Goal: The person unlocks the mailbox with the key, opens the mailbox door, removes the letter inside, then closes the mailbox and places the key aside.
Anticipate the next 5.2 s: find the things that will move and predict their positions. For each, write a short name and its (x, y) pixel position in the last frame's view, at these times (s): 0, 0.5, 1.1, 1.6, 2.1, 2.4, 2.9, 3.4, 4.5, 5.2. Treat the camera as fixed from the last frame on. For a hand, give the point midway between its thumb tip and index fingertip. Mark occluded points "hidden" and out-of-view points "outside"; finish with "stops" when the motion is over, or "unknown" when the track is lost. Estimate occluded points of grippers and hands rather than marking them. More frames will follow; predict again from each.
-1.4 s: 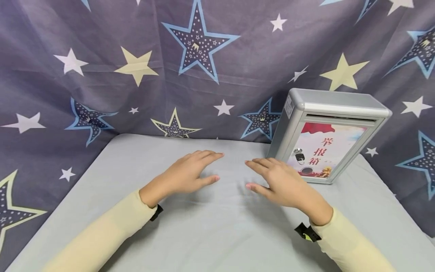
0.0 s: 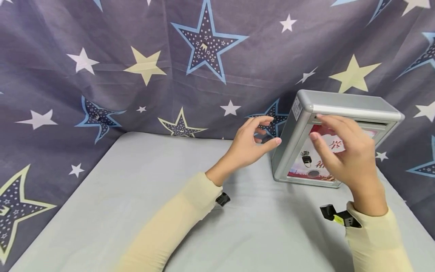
silver mailbox with hinged door: (333, 138) (333, 138) (333, 138) (333, 138) (333, 138) (333, 138) (332, 138) (332, 138) (331, 127) (312, 119)
left hand: (270, 129) (280, 127) (289, 134) (290, 134) (289, 136) (289, 137) (287, 139) (286, 140) (280, 130) (260, 121)
right hand: (310, 125) (377, 110) (408, 113) (397, 119) (378, 129) (372, 133) (362, 138) (358, 144) (356, 135) (337, 127)

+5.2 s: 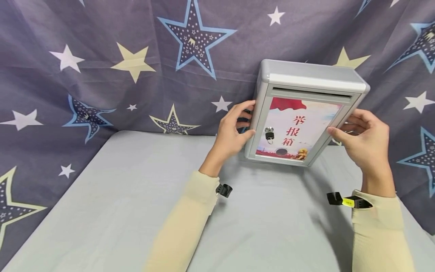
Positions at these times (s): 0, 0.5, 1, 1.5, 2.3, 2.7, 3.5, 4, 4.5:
silver mailbox with hinged door: (301, 113) (283, 117) (265, 120) (259, 120) stops
left hand: (250, 117) (234, 121) (218, 124) (213, 125) stops
right hand: (328, 121) (309, 123) (290, 125) (281, 125) (282, 123) (281, 124) (276, 123) (252, 133) (228, 141)

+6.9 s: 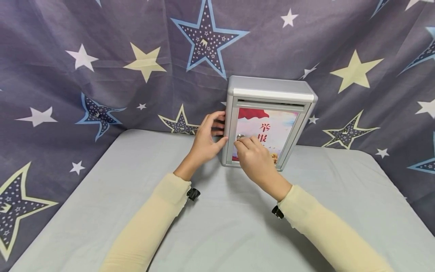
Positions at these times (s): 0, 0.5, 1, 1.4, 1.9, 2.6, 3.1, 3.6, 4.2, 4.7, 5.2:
black-headed key: (240, 141) (239, 140) (239, 140) (240, 143) (241, 143) (241, 143) (242, 148) (247, 155) (258, 164) (269, 174) (289, 182)
right hand: (232, 144) (232, 144) (232, 143) (232, 143) (233, 142) (233, 143) (236, 149) (243, 159) (254, 171) (268, 178) (289, 184)

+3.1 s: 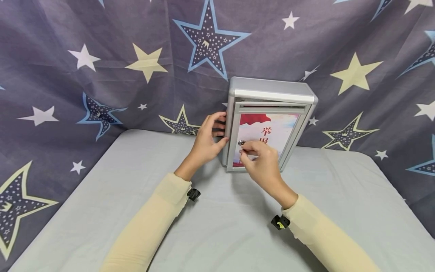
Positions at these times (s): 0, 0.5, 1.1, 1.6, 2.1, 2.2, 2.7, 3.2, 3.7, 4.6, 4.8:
black-headed key: (243, 148) (248, 156) (258, 165) (270, 174) (289, 182) (295, 184) hidden hidden hidden hidden hidden
left hand: (221, 126) (222, 126) (222, 126) (222, 126) (222, 126) (222, 126) (223, 126) (222, 127) (223, 123) (252, 143) (250, 136)
right hand: (236, 150) (244, 159) (255, 172) (269, 179) (289, 185) (294, 185) (310, 176) (321, 164) stops

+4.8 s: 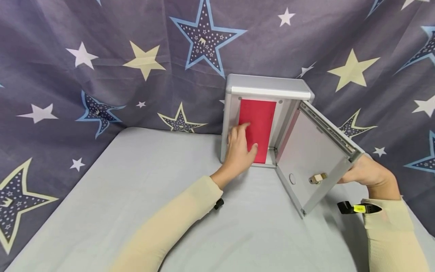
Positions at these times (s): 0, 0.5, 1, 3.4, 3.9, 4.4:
red envelope: (256, 131) (256, 131) (261, 130) (273, 129) (271, 132) (271, 133)

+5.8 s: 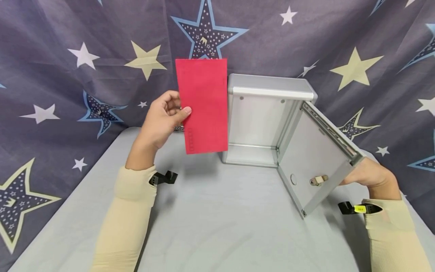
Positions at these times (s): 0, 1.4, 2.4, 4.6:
red envelope: (204, 106) (191, 154) (192, 160) (193, 165)
left hand: (185, 107) (178, 146) (175, 153) (206, 130)

